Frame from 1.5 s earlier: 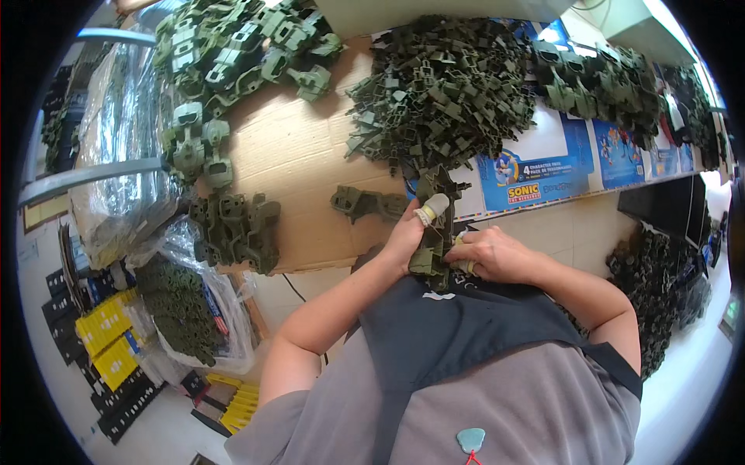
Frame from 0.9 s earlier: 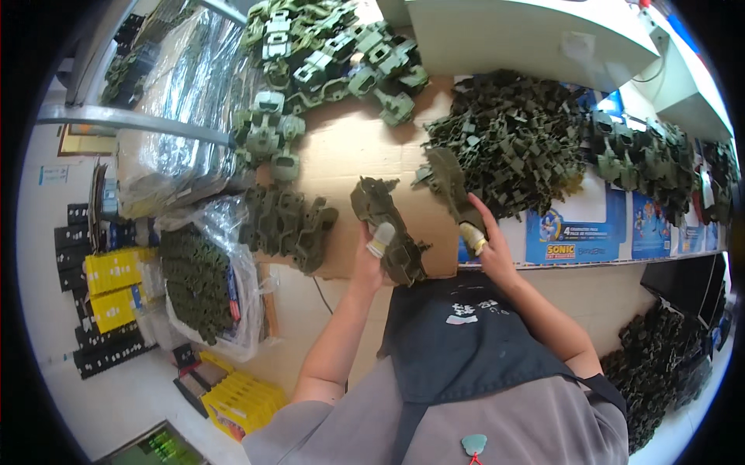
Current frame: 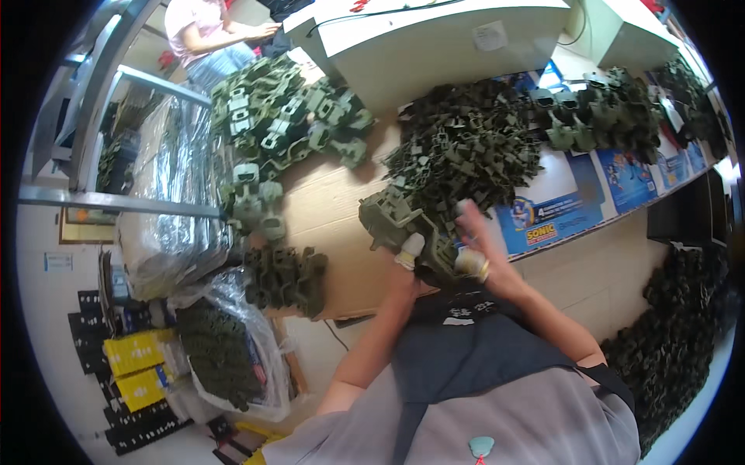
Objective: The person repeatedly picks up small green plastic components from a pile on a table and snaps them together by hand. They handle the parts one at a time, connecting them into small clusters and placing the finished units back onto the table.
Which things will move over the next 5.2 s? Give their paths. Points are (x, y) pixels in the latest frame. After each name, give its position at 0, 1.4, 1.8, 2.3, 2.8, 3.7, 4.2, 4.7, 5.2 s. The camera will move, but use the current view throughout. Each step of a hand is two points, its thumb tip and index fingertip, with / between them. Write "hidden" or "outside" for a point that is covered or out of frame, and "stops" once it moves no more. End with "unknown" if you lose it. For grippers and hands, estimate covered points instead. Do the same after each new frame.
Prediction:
green plastic toy body half: (414, 242) (467, 297) (468, 292) (462, 287) (471, 283) (473, 263) (505, 243) (611, 113) hidden
green plastic toy side shell: (410, 229) (467, 290) (471, 283) (456, 281) (467, 273) (474, 248) (504, 226) (605, 107) hidden
green plastic toy body half: hidden hidden hidden hidden hidden hidden hidden (312, 283) (330, 286)
green plastic toy side shell: hidden hidden hidden hidden hidden hidden hidden (321, 278) (338, 283)
left hand: (416, 236)/(402, 216) (449, 306)/(477, 273) (451, 298)/(469, 250) (452, 304)/(443, 260) (451, 302)/(447, 261) (447, 293)/(415, 215) (487, 263)/(451, 192) (303, 297)/(283, 289) (267, 294)/(262, 290)
right hand: (457, 259)/(467, 206) (496, 298)/(481, 277) (493, 294)/(483, 270) (457, 302)/(434, 258) (484, 276)/(443, 251) (510, 277)/(514, 221) (548, 260)/(545, 215) (619, 112)/(630, 95) (634, 155)/(636, 138)

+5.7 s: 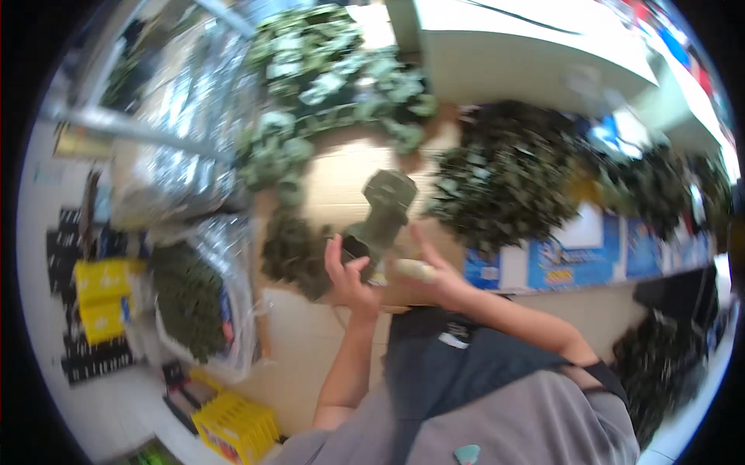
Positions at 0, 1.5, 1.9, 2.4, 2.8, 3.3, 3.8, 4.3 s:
green plastic toy body half: (377, 223) (374, 290) (402, 286) (424, 314) (430, 321) (427, 326) (420, 302) (434, 286)
green plastic toy side shell: (388, 221) (441, 262) stops
small green plastic clip: hidden (574, 212) (566, 204) (488, 295) (483, 300) (480, 306) hidden hidden
left hand: (381, 259)/(364, 262) (355, 287)/(383, 270) (406, 269)/(425, 276) (458, 294)/(464, 283) (465, 303)/(472, 291) (459, 313)/(467, 301) (438, 277)/(443, 273) (443, 261)/(464, 262)
right hand: (405, 267)/(413, 235) (573, 211)/(575, 208) (567, 204)/(569, 204) (501, 308)/(495, 292) (495, 312)/(488, 302) (488, 318)/(480, 309) (500, 299)/(491, 282) (545, 248)/(552, 233)

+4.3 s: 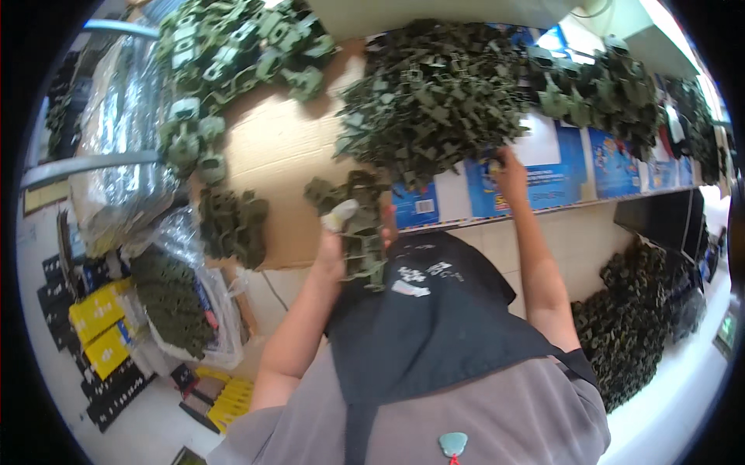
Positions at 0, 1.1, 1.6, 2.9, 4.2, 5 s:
green plastic toy body half: (364, 230) (402, 252) (296, 227) (366, 203) (409, 267) (423, 257)
green plastic toy side shell: (326, 195) (326, 195) (335, 206) (364, 192) (419, 260) (433, 249)
small green plastic clip: (494, 158) (408, 274) hidden hidden hidden hidden
left hand: (348, 202)/(378, 199) (399, 220)/(413, 228) (280, 222)/(297, 205) (378, 223)/(376, 197) (400, 264)/(418, 231) (414, 265)/(427, 218)
right hand: (494, 171)/(499, 153) (428, 281)/(426, 277) (382, 221)/(355, 192) (417, 233)/(408, 183) (426, 262)/(419, 237) (443, 262)/(435, 231)

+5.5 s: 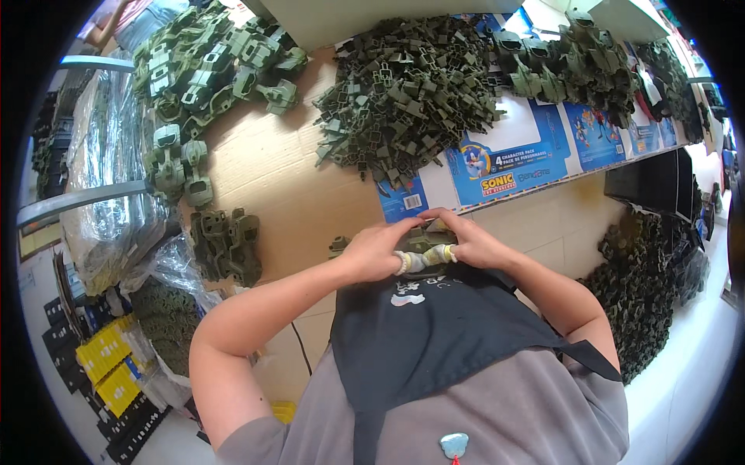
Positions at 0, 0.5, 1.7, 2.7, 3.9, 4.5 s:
green plastic toy body half: (419, 246) (405, 243) (409, 208) (568, 97) hidden hidden
green plastic toy side shell: (419, 237) (403, 230) (406, 190) (565, 90) hidden hidden
green plastic toy body half: hidden hidden hidden hidden (271, 249) (347, 230)
green plastic toy side shell: hidden hidden hidden hidden (251, 240) (315, 227)
left hand: (407, 260)/(421, 219) (381, 262)/(368, 207) (403, 228)/(391, 167) (374, 215)/(341, 166) (258, 256)/(259, 252) (288, 221)/(293, 198)
right hand: (440, 253)/(423, 215) (450, 246)/(437, 187) (438, 222)/(435, 144) (568, 119)/(577, 98) (307, 212)/(291, 196) (392, 215)/(360, 218)

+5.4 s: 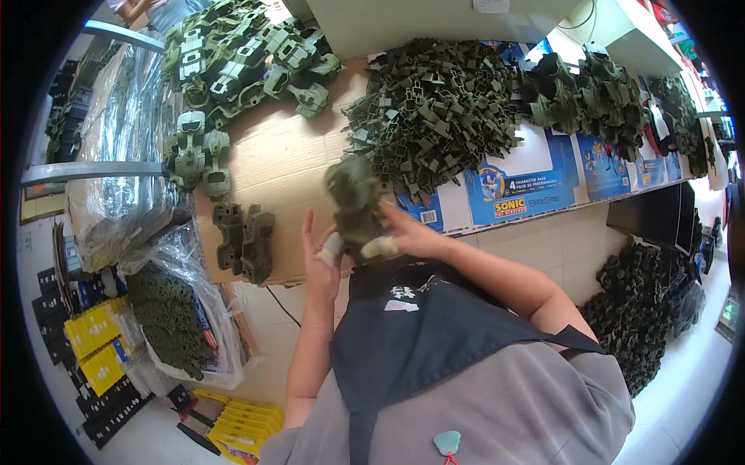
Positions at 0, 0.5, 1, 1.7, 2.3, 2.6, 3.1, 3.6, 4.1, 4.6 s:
green plastic toy body half: (355, 214) (348, 236) (293, 255) (368, 249) (386, 266) (392, 274) (379, 253) (377, 245) (397, 246) (398, 256)
green plastic toy side shell: (362, 207) (352, 225) (359, 209) (352, 207) stops
small green plastic clip: hidden hidden hidden (474, 175) (423, 232) (428, 242) hidden hidden hidden hidden
small green plastic clip: hidden hidden hidden hidden hidden hidden hidden (521, 156) (413, 262) (413, 273)
left hand: (343, 241)/(316, 211) (370, 263)/(341, 226) (280, 262)/(300, 243) (366, 216)/(380, 208) (402, 248)/(406, 226) (408, 260)/(412, 235) (377, 229)/(398, 228) (362, 224)/(393, 225) (384, 216)/(405, 218) (386, 231)/(396, 224)
right hand: (374, 246)/(366, 203) (385, 263)/(370, 205) (379, 230)/(373, 195) (480, 181)/(483, 166) (445, 240)/(426, 230) (450, 246)/(428, 239) (487, 196)/(471, 177) (520, 168)/(523, 158) (438, 269)/(419, 265) (437, 276)/(420, 277)

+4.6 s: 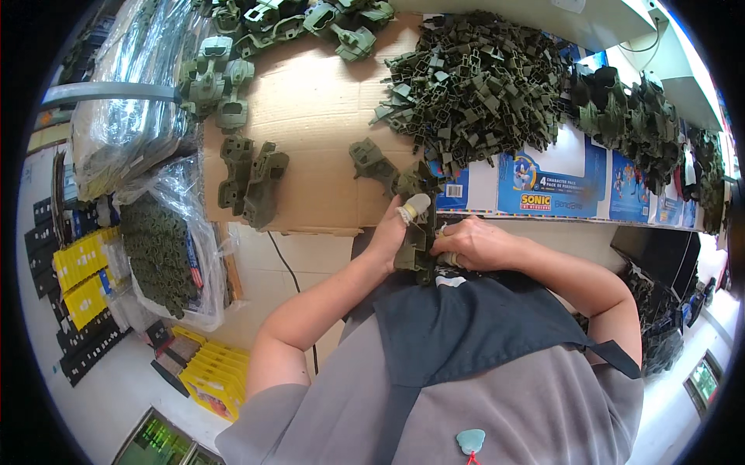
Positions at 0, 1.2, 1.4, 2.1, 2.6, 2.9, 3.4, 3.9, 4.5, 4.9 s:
green plastic toy body half: (418, 224) (380, 182) (383, 184) (444, 237) (447, 239) (438, 231) (437, 230) (453, 185) (482, 215) (503, 218)
green plastic toy side shell: (378, 166) (377, 166) (387, 170) (446, 228) (449, 230) (441, 218) (437, 218) (456, 166) (492, 198) (511, 200)
left hand: (412, 196)/(422, 190) (391, 174)/(379, 154) (394, 172)/(390, 147) (415, 245)/(452, 201) (426, 253)/(449, 198) (407, 240)/(400, 190) (423, 247)/(420, 196) (442, 214)/(405, 130) (429, 253)/(409, 139) (457, 245)/(440, 124)
right hand: (456, 256)/(439, 253) (415, 233)/(413, 174) (435, 217)/(434, 163) (477, 244)/(460, 214) (466, 249)/(458, 212) (477, 241)/(475, 194) (445, 235)/(416, 182) (477, 188)/(490, 126) (515, 238)/(538, 177) (538, 241)/(556, 197)

